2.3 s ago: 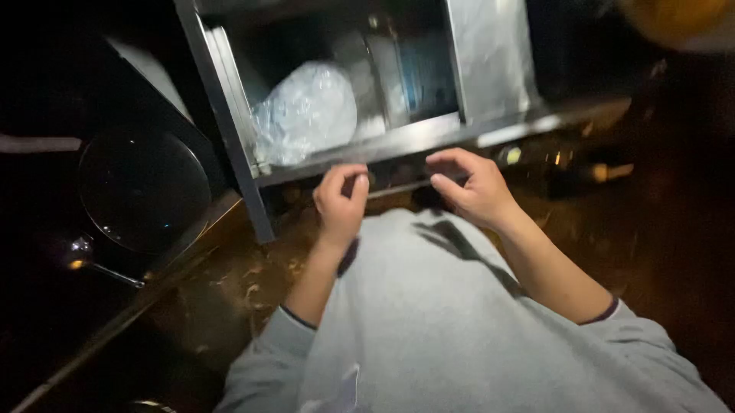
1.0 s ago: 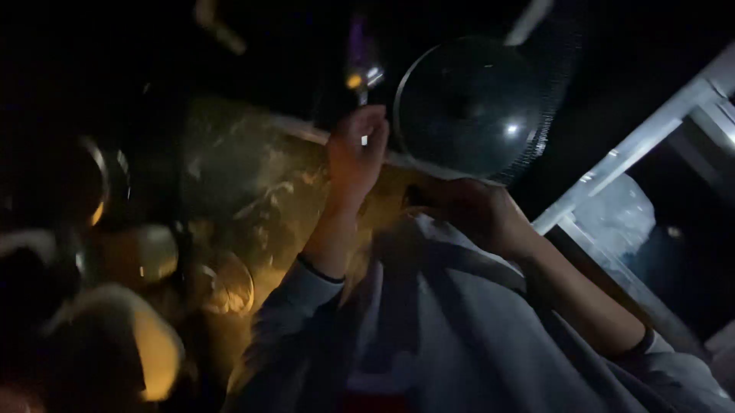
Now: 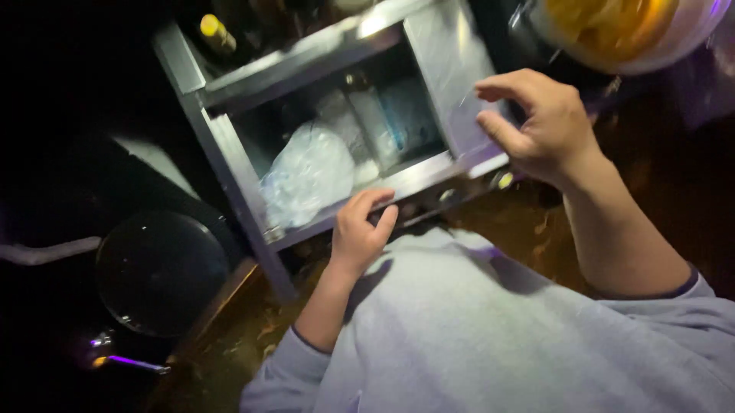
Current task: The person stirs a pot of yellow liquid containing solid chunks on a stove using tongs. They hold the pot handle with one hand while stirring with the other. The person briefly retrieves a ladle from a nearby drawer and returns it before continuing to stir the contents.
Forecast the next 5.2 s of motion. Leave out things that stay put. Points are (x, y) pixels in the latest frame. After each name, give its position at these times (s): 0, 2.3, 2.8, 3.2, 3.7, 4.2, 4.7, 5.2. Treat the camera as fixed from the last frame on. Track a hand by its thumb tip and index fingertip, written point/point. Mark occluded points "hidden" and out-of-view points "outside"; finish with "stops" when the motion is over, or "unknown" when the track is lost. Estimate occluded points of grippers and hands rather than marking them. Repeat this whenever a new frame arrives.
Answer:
metal tongs: hidden hidden hidden hidden (596, 85) (715, 85) (672, 19) (669, 97)
left hand: (393, 206)/(394, 195) (435, 59)/(453, 62) (434, 64)/(448, 75) (438, 74)/(451, 81) (450, 77)/(456, 77) (428, 89)/(438, 85) stops

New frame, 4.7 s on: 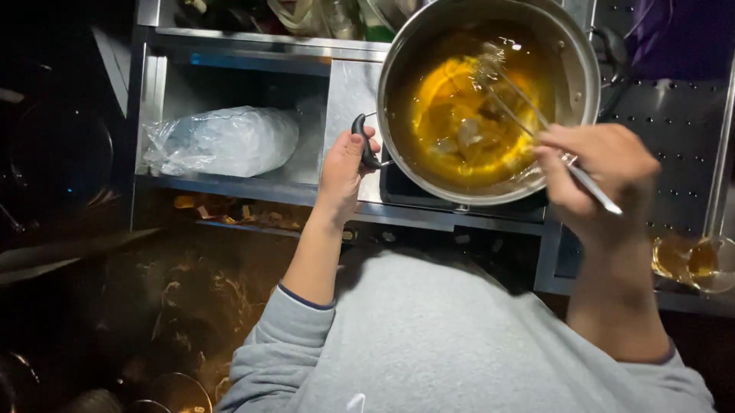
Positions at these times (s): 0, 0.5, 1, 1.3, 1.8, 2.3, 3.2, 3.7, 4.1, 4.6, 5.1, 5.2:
metal tongs: (549, 140) (528, 204) (546, 131) (615, 183) (524, 171) (586, 191) (587, 156) (534, 192) (571, 116) (537, 181) (571, 168) (552, 178)
right hand: (543, 146)/(542, 137) (524, 202)/(520, 199) (539, 136)/(536, 126) (605, 171)/(610, 164) (519, 176)/(510, 165) (586, 183)/(588, 177) (577, 152)/(584, 141) (528, 194)/(530, 178) (604, 143)/(602, 167) (532, 182)/(534, 167) (587, 169)/(579, 175) (558, 180)/(557, 173)

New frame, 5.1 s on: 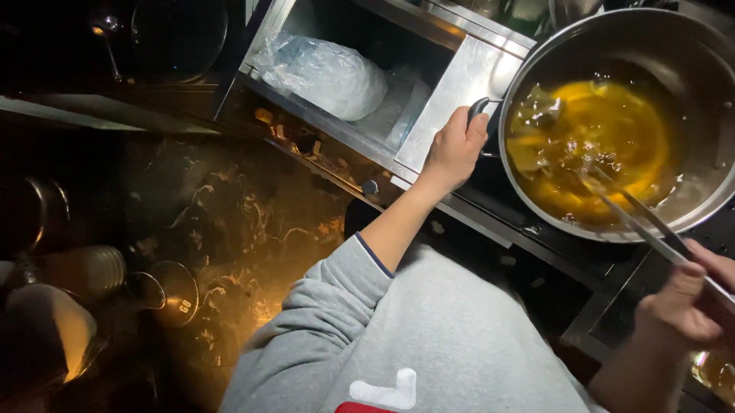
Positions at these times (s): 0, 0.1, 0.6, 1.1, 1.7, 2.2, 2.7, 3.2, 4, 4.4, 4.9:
metal tongs: (664, 239) (646, 239) (655, 187) (635, 217) (708, 205) (647, 220) (635, 219) (631, 238) (683, 207) (664, 218) (669, 179)
right hand: (682, 247)/(667, 249) (654, 244)/(654, 236) (647, 205)/(648, 196) (635, 222)/(640, 215) (714, 243)/(719, 234) (643, 228)/(650, 219) (634, 230)/(646, 218) (643, 247)/(654, 239) (676, 310)/(710, 263) (679, 233)/(682, 222) (666, 191)/(672, 185)

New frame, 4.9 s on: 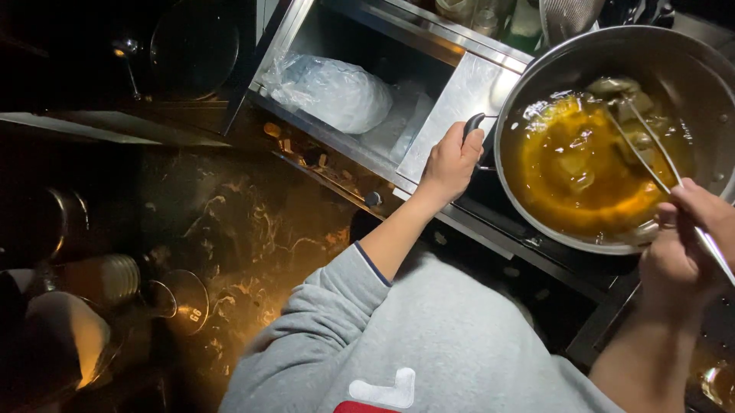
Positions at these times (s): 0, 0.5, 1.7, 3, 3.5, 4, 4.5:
metal tongs: (672, 186) (697, 212) (683, 210) (708, 204) (648, 207) (694, 186) (688, 191)
right hand: (669, 198)/(675, 192) (696, 270)/(707, 240) (712, 244)/(707, 232) (717, 228)/(727, 214) (655, 214)/(661, 201) outside/(726, 271) unknown

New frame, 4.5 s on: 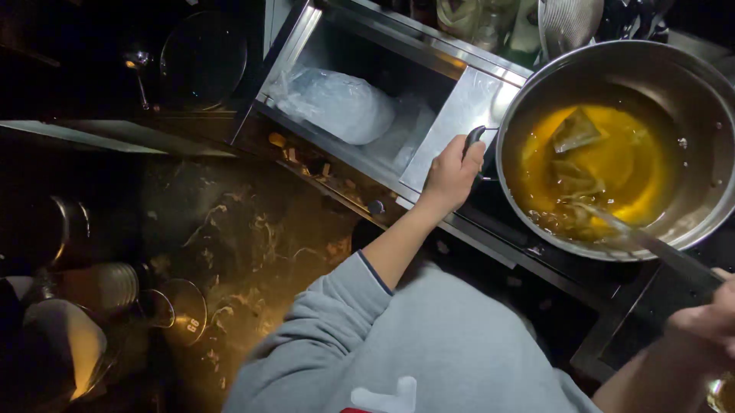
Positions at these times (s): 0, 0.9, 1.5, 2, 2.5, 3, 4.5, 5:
metal tongs: (683, 202) (664, 217) (687, 217) (616, 231) (683, 210) (642, 238) (694, 198) (640, 225)

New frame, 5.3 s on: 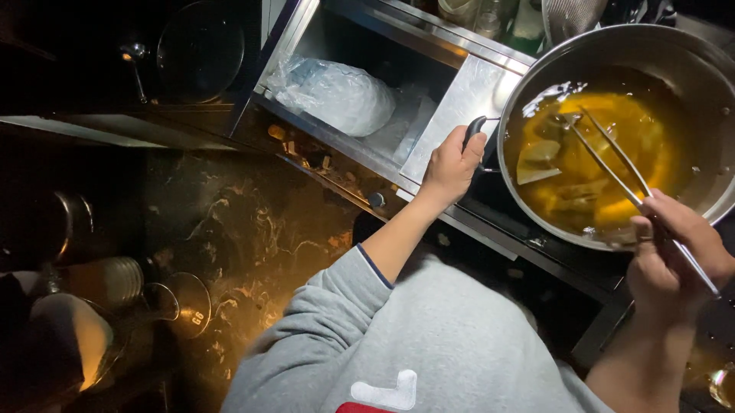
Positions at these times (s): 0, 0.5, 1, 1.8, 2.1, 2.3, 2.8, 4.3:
metal tongs: (643, 201) (692, 207) (616, 196) (675, 213) (667, 211) (666, 201) (699, 184) (642, 232)
right hand: (640, 214)/(650, 202) (731, 283)/(728, 259) (624, 221)/(613, 200) (722, 243)/(693, 237) (696, 231)/(677, 230) (659, 215)/(671, 213) (728, 244)/(702, 240) (687, 245)/(676, 248)

